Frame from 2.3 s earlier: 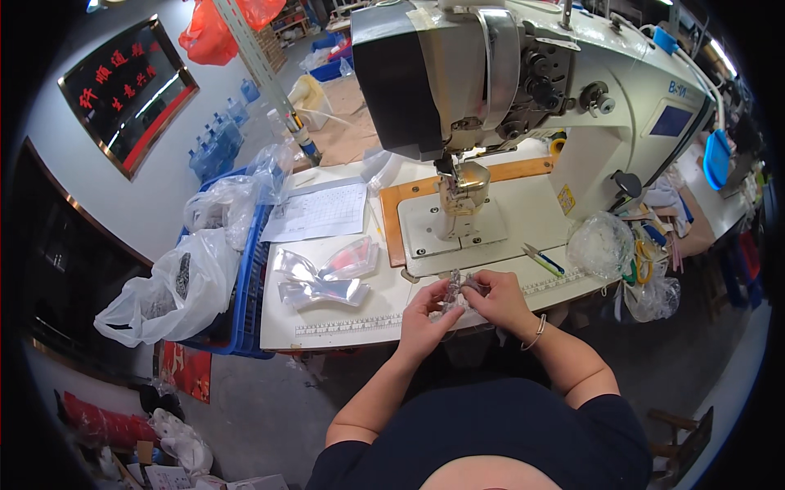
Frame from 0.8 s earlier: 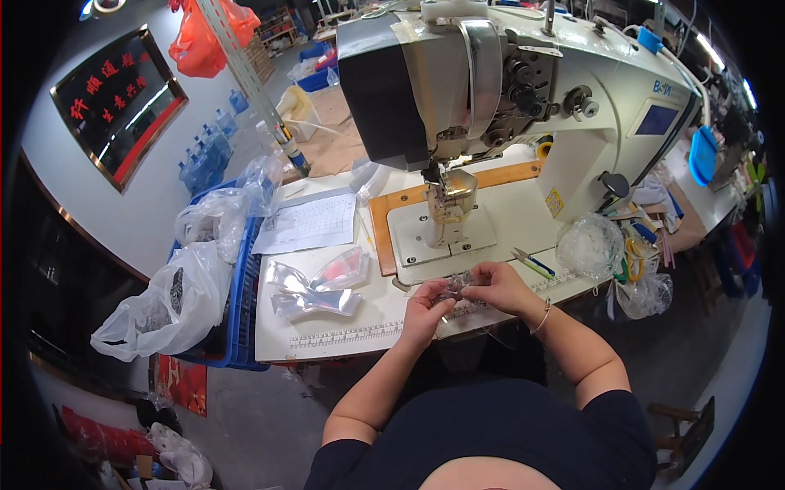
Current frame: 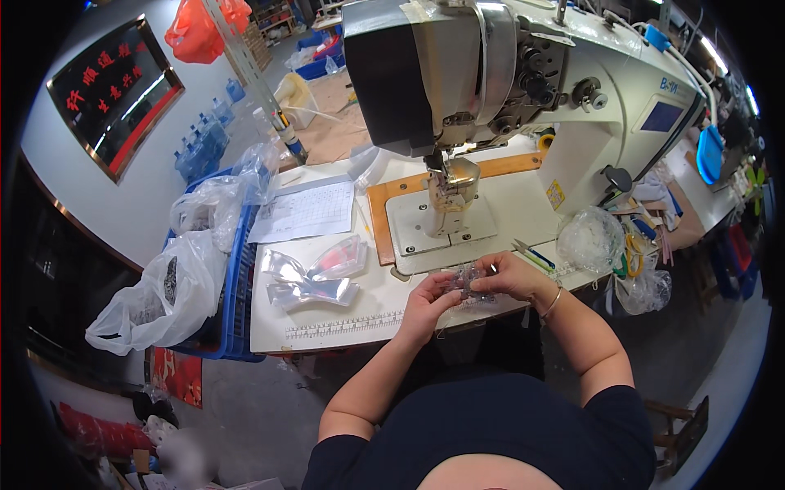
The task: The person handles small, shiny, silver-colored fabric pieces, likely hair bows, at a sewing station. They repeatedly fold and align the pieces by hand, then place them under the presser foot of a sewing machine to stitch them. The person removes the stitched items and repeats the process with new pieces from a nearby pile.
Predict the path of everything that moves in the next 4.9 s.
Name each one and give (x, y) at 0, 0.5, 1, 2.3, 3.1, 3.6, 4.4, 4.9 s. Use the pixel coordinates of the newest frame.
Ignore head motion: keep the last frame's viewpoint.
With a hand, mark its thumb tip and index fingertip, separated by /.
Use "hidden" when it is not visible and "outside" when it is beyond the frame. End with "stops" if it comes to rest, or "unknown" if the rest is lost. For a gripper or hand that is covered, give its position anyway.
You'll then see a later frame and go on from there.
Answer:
silver rhinestone butterfly bow with clear plastic backing: (467, 282) (470, 290) (467, 226) (449, 185) (450, 187) (450, 185) stops
left hand: (457, 294)/(457, 278) (456, 294)/(461, 288) (450, 233)/(451, 227) (436, 185)/(437, 186) (434, 174)/(438, 176) (433, 173)/(434, 171) stops
right hand: (473, 287)/(484, 284) (478, 290)/(481, 288) (478, 228)/(480, 221) (460, 177)/(473, 173) (461, 170)/(470, 162) stops

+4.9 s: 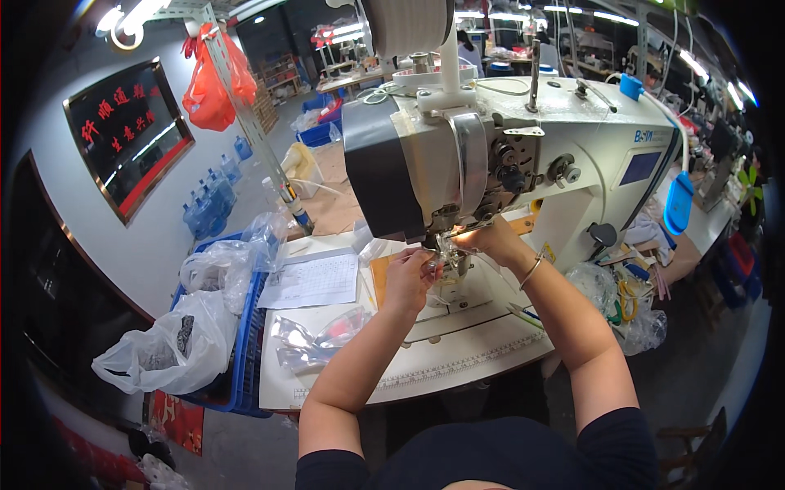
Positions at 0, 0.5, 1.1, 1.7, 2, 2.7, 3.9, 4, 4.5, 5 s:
silver rhinestone butterfly bow with clear plastic backing: (448, 255) (445, 253) (444, 257) (445, 262) (444, 261) (444, 258) (471, 341) (469, 340) (456, 337) (452, 342)
left hand: (427, 251)/(426, 249) (424, 252)/(425, 253) (426, 254)/(425, 253) (430, 255)/(430, 248) (430, 256)/(429, 247) (431, 255)/(430, 249) (458, 353)/(460, 338) (456, 351)/(457, 337) (451, 354)/(448, 343) (445, 356)/(445, 344)
right hand: (455, 240)/(458, 233) (452, 237)/(455, 232) (451, 237)/(452, 230) (452, 237)/(455, 228) (450, 239)/(454, 231) (453, 242)/(455, 236) (480, 339)/(476, 322) (479, 337)/(475, 320) (471, 343)/(466, 324) (462, 348)/(463, 337)

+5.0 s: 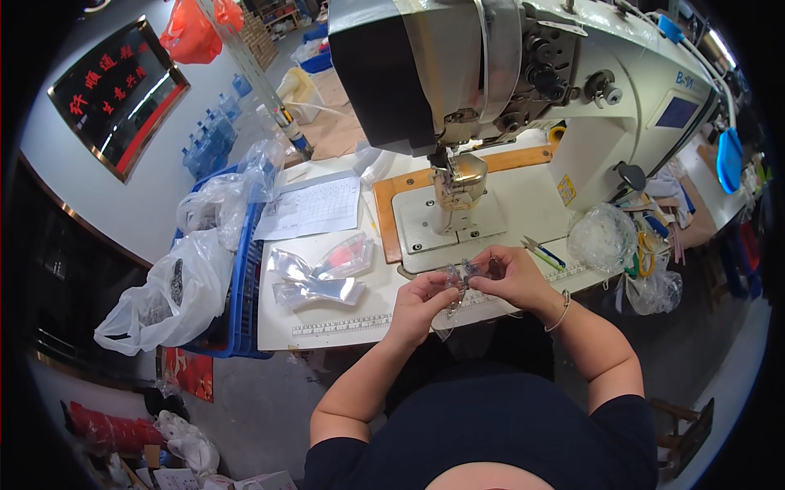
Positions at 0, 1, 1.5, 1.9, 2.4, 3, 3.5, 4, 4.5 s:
silver rhinestone butterfly bow with clear plastic backing: (462, 277) (465, 280) (468, 275) (468, 259) (464, 207) (457, 187) stops
left hand: (454, 292)/(454, 279) (452, 290)/(452, 279) (456, 284)/(456, 273) (458, 272)/(458, 261) (449, 216)/(451, 210) (441, 178)/(443, 174) (437, 171)/(436, 167) stops
right hand: (473, 284)/(475, 271) (474, 286)/(480, 267) (476, 281)/(469, 262) (480, 267)/(479, 253) (476, 211)/(479, 201) (469, 169)/(470, 160) (463, 159)/(464, 151) (463, 162)/(466, 164) (469, 160)/(472, 170)

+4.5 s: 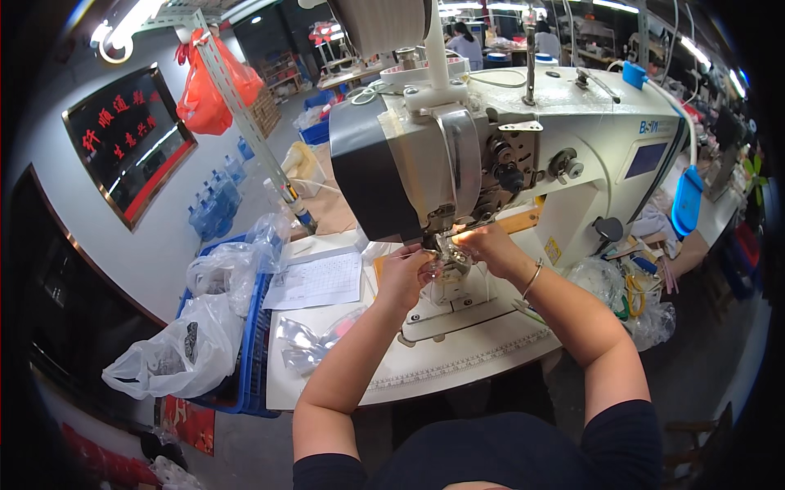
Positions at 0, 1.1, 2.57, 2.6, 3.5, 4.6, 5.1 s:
silver rhinestone butterfly bow with clear plastic backing: (448, 258) (448, 261) (446, 260) (446, 260) (472, 338) (451, 367) (449, 358)
left hand: (427, 251)/(426, 248) (430, 254)/(428, 251) (426, 253)/(424, 249) (426, 253)/(424, 248) (457, 349)/(454, 331) (399, 347)/(421, 341) (421, 373)/(426, 359)
right hand: (458, 237)/(461, 246) (456, 239)/(454, 238) (454, 242)/(452, 241) (454, 242)/(452, 242) (487, 338)/(481, 324) (483, 373)/(481, 379) (475, 369)/(476, 377)

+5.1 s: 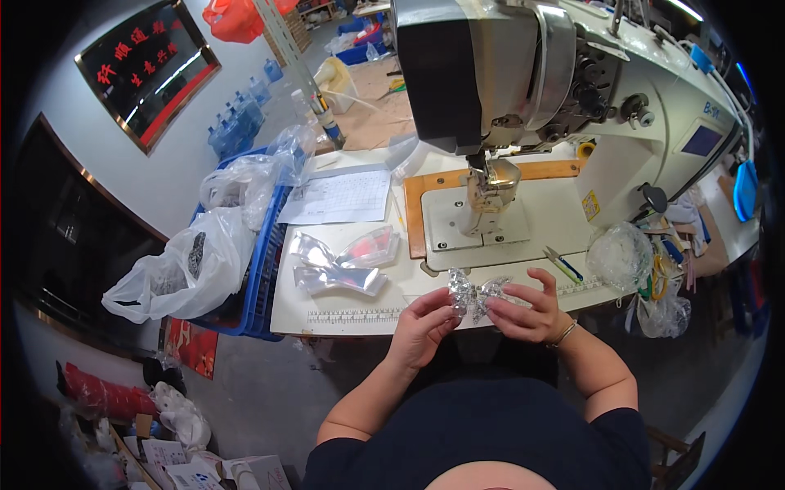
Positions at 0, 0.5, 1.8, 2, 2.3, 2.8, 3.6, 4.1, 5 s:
silver rhinestone butterfly bow with clear plastic backing: (473, 295) (456, 314) (469, 311) (469, 311) (472, 306) (475, 306) (482, 286) (464, 302) (487, 284)
left hand: (441, 308)/(448, 292) (434, 328)/(436, 316) (458, 319)/(458, 303) (462, 317)/(462, 301) (465, 314)/(462, 300) (465, 313)/(466, 296) (471, 304)/(473, 286) (464, 298)/(464, 299) (474, 285)/(474, 280)
right hand: (500, 312)/(500, 321) (483, 308)/(473, 299) (486, 315)/(476, 299) (489, 311)/(481, 296) (492, 300)/(489, 294) (491, 307)/(499, 294) (488, 297)/(492, 279) (503, 303)/(517, 256) (538, 301)/(545, 267)

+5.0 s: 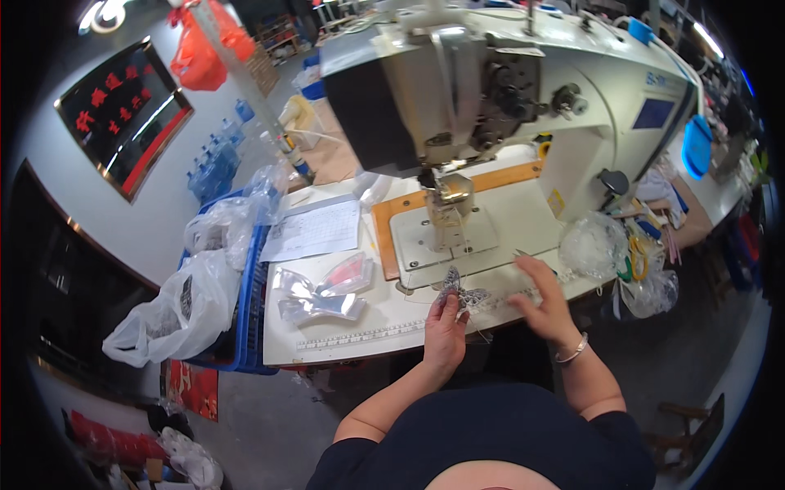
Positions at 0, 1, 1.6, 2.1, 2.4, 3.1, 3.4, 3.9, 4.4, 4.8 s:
silver rhinestone butterfly bow with clear plastic backing: (462, 294) (453, 306) (452, 306) (455, 301) (449, 287) (445, 229) (438, 260) (446, 241) (441, 268) (438, 283)
left hand: (449, 297)/(449, 292) (453, 302)/(452, 302) (462, 306)/(462, 288) (456, 312)/(455, 294) (447, 289)/(447, 279) (434, 235)/(435, 227) (438, 255)/(437, 246) (436, 244)/(436, 235) (432, 270)/(432, 258) (429, 291)/(431, 277)
right hand: (512, 303)/(515, 270) (469, 314)/(468, 276) (468, 307)/(470, 288) (470, 294)/(470, 287) (469, 281)/(469, 274) (463, 227)/(462, 222) (466, 251)/(466, 243) (466, 240)/(465, 232) (464, 272)/(455, 258) (463, 290)/(453, 279)

